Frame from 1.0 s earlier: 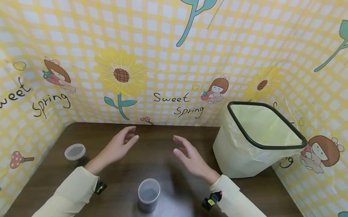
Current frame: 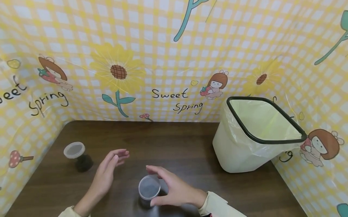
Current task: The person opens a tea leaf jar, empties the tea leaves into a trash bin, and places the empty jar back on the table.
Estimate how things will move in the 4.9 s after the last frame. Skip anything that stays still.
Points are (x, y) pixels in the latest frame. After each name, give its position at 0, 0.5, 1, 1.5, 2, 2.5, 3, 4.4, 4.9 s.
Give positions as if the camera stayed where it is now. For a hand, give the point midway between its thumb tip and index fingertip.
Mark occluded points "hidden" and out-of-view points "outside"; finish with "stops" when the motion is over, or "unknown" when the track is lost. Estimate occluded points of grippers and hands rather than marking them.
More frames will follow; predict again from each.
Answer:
clear plastic jar of tea leaves: (148, 195) (148, 195) (150, 193) (154, 181) (159, 174) (159, 171) (160, 171) (165, 166) (165, 167)
clear round plastic jar lid: (150, 186) (149, 187) (152, 183) (162, 169) (167, 163) (167, 162) (168, 162) (173, 157) (173, 157)
left hand: (117, 151) (121, 155) (123, 156) (132, 160) (144, 166) (151, 169) (156, 172) (161, 169) (161, 169)
right hand: (143, 182) (140, 187) (142, 182) (153, 167) (157, 161) (156, 160) (158, 159) (163, 152) (162, 154)

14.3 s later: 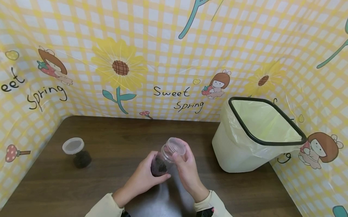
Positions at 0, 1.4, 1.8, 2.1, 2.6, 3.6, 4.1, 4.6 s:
clear plastic jar of tea leaves: (163, 160) (161, 161) (160, 161) (158, 161) (157, 160) (154, 160) stops
clear round plastic jar lid: (176, 146) (186, 144) (191, 145) (194, 146) (199, 146) (205, 149) (205, 154) (203, 161)
left hand: (161, 164) (158, 165) (156, 165) (155, 165) (154, 164) (151, 164) stops
right hand: (167, 145) (177, 142) (183, 142) (187, 143) (192, 145) (197, 148) (197, 151) (194, 158)

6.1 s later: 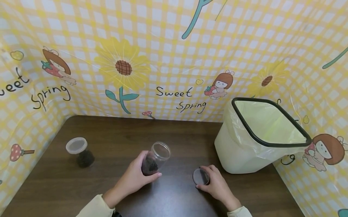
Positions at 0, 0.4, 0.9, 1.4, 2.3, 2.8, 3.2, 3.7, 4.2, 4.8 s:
clear plastic jar of tea leaves: (156, 159) (156, 159) (156, 160) (156, 160) (158, 159) (156, 157) (158, 155) (163, 153) (168, 154) (174, 155)
left hand: (153, 163) (153, 164) (154, 164) (154, 164) (155, 164) (154, 162) (155, 160) (158, 158) (163, 158) (169, 157)
right hand: (193, 175) (192, 176) (192, 176) (192, 176) (196, 171) (206, 169) (216, 167) (234, 163) (260, 152) (295, 139)

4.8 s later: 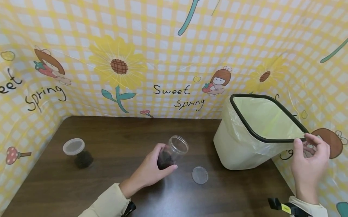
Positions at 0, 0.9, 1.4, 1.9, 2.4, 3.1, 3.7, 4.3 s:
clear plastic jar of tea leaves: (172, 153) (177, 151) (180, 148) (186, 139) (193, 133) (207, 127) (216, 122) (229, 115)
left hand: (168, 156) (171, 154) (175, 151) (180, 143) (186, 136) (199, 131) (208, 126) (218, 119)

